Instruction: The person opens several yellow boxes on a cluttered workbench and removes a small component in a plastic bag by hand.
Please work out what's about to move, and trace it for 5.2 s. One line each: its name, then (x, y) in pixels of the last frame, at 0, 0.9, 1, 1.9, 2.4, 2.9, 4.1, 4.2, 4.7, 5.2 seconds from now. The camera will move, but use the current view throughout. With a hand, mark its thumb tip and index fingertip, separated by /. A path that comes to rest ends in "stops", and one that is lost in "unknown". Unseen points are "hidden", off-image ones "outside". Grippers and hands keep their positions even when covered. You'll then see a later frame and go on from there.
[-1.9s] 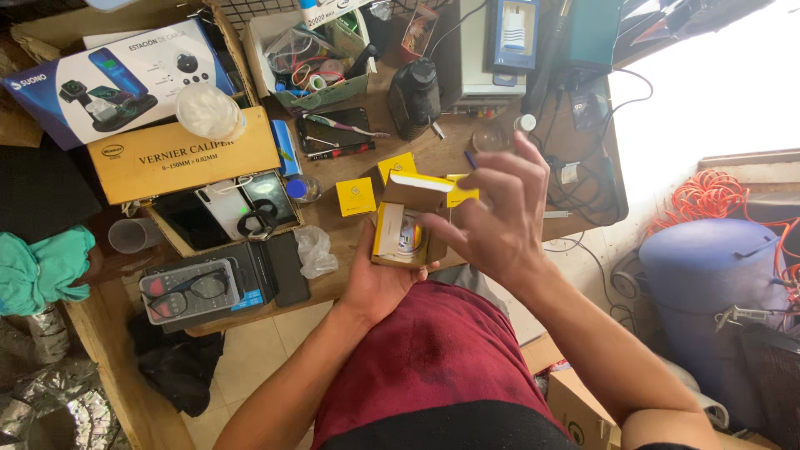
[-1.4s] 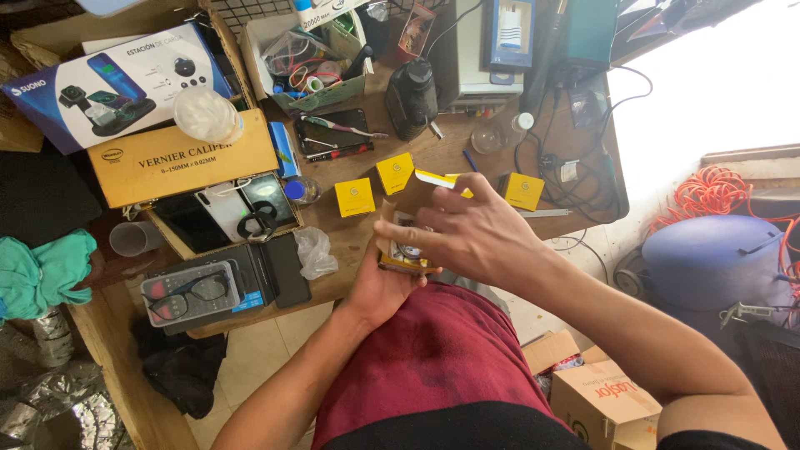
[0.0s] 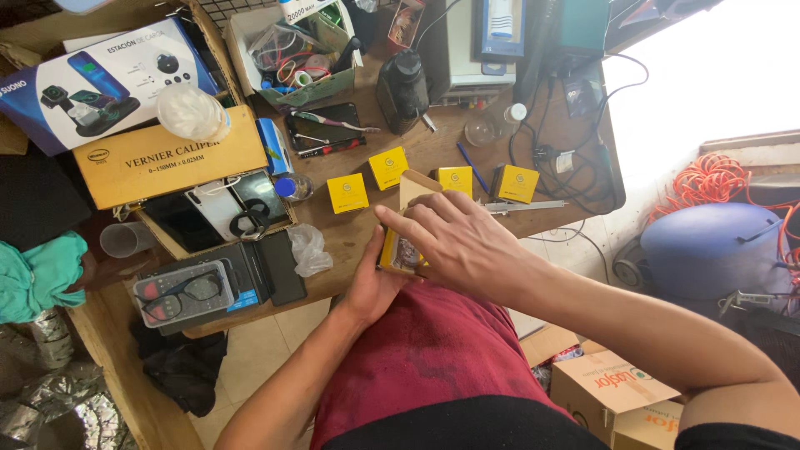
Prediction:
small yellow cardboard box: (402, 247) (395, 233) (395, 229) (406, 242) (406, 233) (406, 238) (407, 242) (408, 241) (411, 254) (416, 229)
left hand: (379, 225)/(416, 230) (363, 218)/(399, 215) (363, 221)/(395, 214) (383, 221)/(414, 212) (378, 218)/(414, 212) (382, 217)/(429, 224) (381, 225)/(416, 219) (381, 223)/(418, 219) (380, 223)/(430, 227) (385, 205)/(425, 202)
right hand: (423, 267)/(379, 208) (415, 272)/(389, 213) (420, 257)/(407, 212) (413, 254)/(415, 232) (418, 242)/(415, 218) (417, 249)/(426, 224) (420, 246)/(415, 219) (425, 249)/(421, 224) (438, 280)/(442, 260) (459, 237)/(476, 177)

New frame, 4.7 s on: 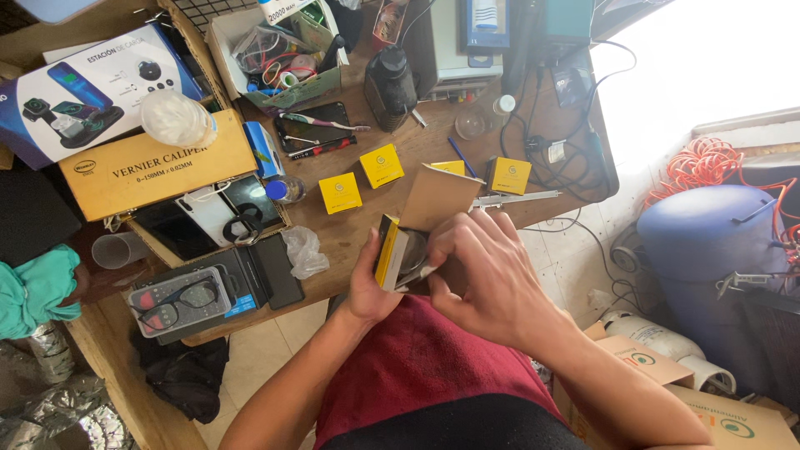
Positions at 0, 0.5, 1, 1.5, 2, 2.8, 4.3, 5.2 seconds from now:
small yellow cardboard box: (404, 252) (408, 227) (461, 219) (491, 193) (489, 179) (484, 167) (463, 174) (463, 174)
small yellow cardboard box: (381, 165) (381, 165) (381, 165) (381, 165) (381, 165) (386, 168) (390, 227) (423, 232)
left hand: (371, 223)/(422, 225) (376, 205)/(416, 200) (453, 220)/(440, 198) (474, 189)/(473, 170) (498, 193)/(461, 171) (390, 191)/(378, 152) (379, 253)/(388, 190) (394, 272)/(372, 270)
right hand: (430, 278)/(434, 258) (449, 234)/(465, 173) (477, 219)/(469, 195) (495, 195)/(498, 176) (493, 185)/(490, 171) (481, 182)/(497, 154) (383, 246)/(399, 209) (409, 269)/(447, 206)

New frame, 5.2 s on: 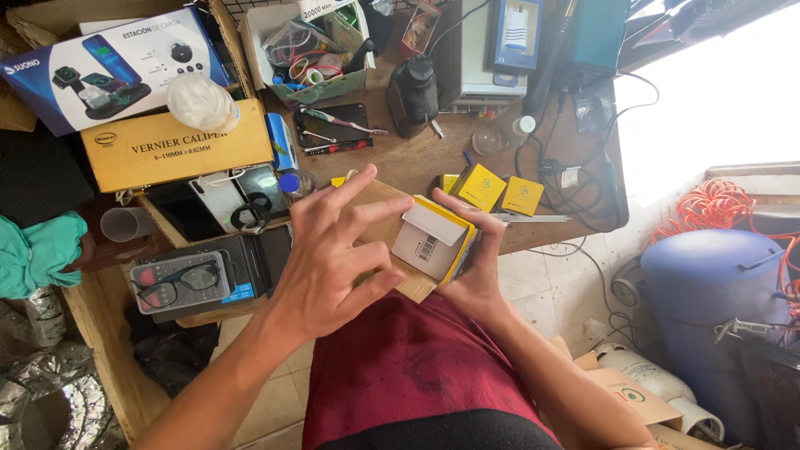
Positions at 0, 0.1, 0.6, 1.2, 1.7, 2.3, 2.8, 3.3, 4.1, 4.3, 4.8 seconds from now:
small yellow cardboard box: (434, 243) (437, 244) (440, 258) (414, 261) (412, 250) (445, 242) (419, 243) (419, 240) (451, 245) (467, 240) (518, 239)
flat white packet with barcode: (422, 249) (426, 252) (420, 256) hidden hidden (391, 240) (417, 246) (421, 240) (444, 242) hidden hidden
left hand: (403, 280)/(380, 275) (414, 269)/(398, 260) (409, 293)/(412, 216) (397, 249)/(417, 225) (392, 253)/(403, 216) (414, 253)/(413, 199) (424, 283)/(410, 241) (430, 297)/(413, 242) (411, 274)/(398, 175) (480, 272)/(475, 205) (533, 251)/(517, 208)
right hand: (416, 278)/(461, 219) (407, 280)/(463, 220) (426, 297)/(456, 221) (430, 295)/(405, 222) (419, 286)/(435, 226) (412, 276)/(476, 222) (396, 281)/(448, 224) (404, 283)/(451, 223) (439, 284)/(476, 223) (454, 275)/(488, 216) (510, 272)/(535, 214)

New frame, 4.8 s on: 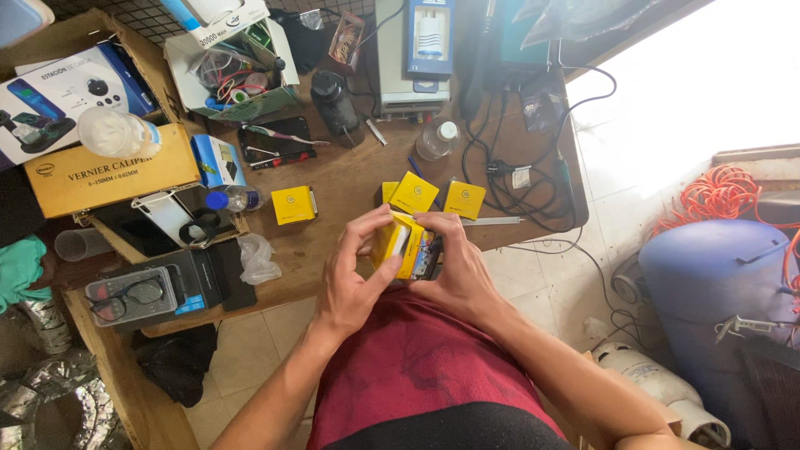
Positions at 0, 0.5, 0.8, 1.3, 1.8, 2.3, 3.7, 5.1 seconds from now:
small yellow cardboard box: (406, 247) (445, 242) (479, 197) (470, 202) stops
small yellow cardboard box: (294, 205) (294, 205) (294, 205) (302, 209) (325, 245) (303, 252) (325, 258) (303, 268)
flat packet of metal rings with barcode: hidden hidden hidden hidden hidden hidden (295, 263) (275, 271)
left hand: (401, 261)/(392, 218) (467, 266)/(463, 215) (399, 254)/(391, 211) (305, 232)/(294, 194) (292, 256)/(293, 225) (273, 282)/(265, 230) (195, 265)/(217, 258) (260, 320)/(222, 268)
right hand: (407, 280)/(420, 221) (446, 269)/(460, 220) (477, 228)/(498, 183) (480, 226)/(503, 207) (325, 276)/(341, 202) (311, 271)/(317, 232) (312, 296)/(335, 241) (293, 307)/(322, 249)

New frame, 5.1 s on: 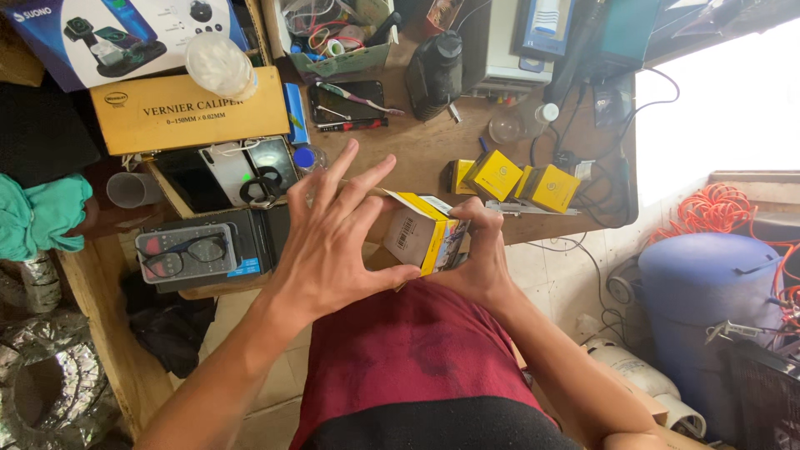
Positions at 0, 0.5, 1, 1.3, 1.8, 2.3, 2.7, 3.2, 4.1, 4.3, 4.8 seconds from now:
small yellow cardboard box: (425, 235) (418, 247) (422, 256) (409, 254) (432, 188) (420, 182) (401, 202) (402, 193) (423, 151) (425, 158) (425, 158)
flat packet of metal rings with barcode: (408, 235) (401, 244) (410, 248) (387, 236) (349, 176) (363, 171) (375, 171) stops
small metal piston: hidden hidden (414, 267) (402, 257) (430, 188) (421, 179) hidden hidden (375, 195) (371, 206) (393, 231)
left hand: (427, 282)/(375, 224) (415, 269)/(387, 229) (414, 250)/(392, 234) (393, 239)/(377, 229) (350, 184)/(336, 171) (371, 191)/(344, 169) (392, 212)/(384, 208) (388, 198)/(374, 205) (371, 207)/(362, 208) (368, 223)/(361, 221) (383, 243)/(381, 239)
right hand: (415, 275)/(462, 217) (421, 283)/(462, 228) (422, 288)/(464, 230) (415, 285)/(448, 227) (425, 219)/(457, 184) (417, 213)/(448, 177) (404, 231)/(423, 192) (398, 224)/(418, 188) (412, 177)/(449, 158) (409, 194)/(446, 180) (382, 253)/(378, 207)

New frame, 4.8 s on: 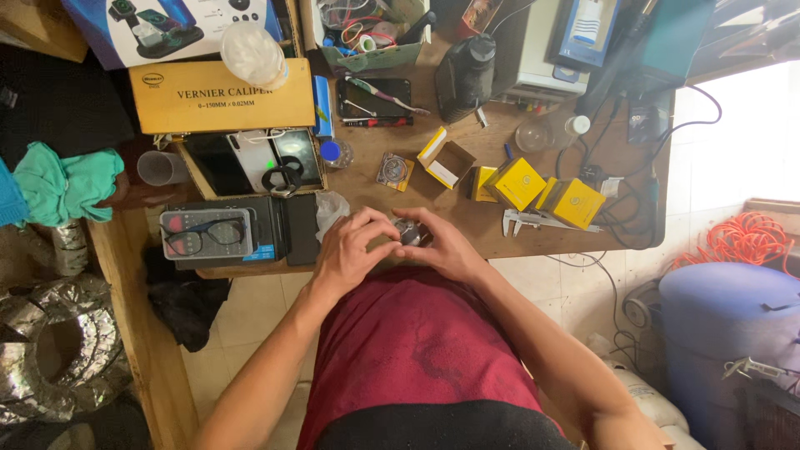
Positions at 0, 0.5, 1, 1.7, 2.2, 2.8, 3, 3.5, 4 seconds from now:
small metal piston: (408, 233) (418, 215) (401, 228) (414, 228) stops
small clear plastic bag: (330, 212) (335, 216) (380, 219) (401, 210) (379, 217) (374, 225) (376, 227) (415, 235) (431, 248)
left hand: (396, 244)/(394, 240) (333, 245)/(329, 227) (382, 220)/(380, 213) (383, 220)/(382, 212) (364, 211)/(355, 222) (364, 227)/(353, 233) (362, 233)/(351, 240) (390, 230)/(380, 233) (409, 242)/(398, 242)
right hand: (395, 254)/(395, 208) (395, 232)/(417, 206) (395, 248)/(411, 217) (407, 243)/(425, 211) (403, 241)/(412, 215) (394, 229)/(389, 202) (396, 232)/(395, 204) (428, 248)/(434, 225) (483, 147)/(496, 128)

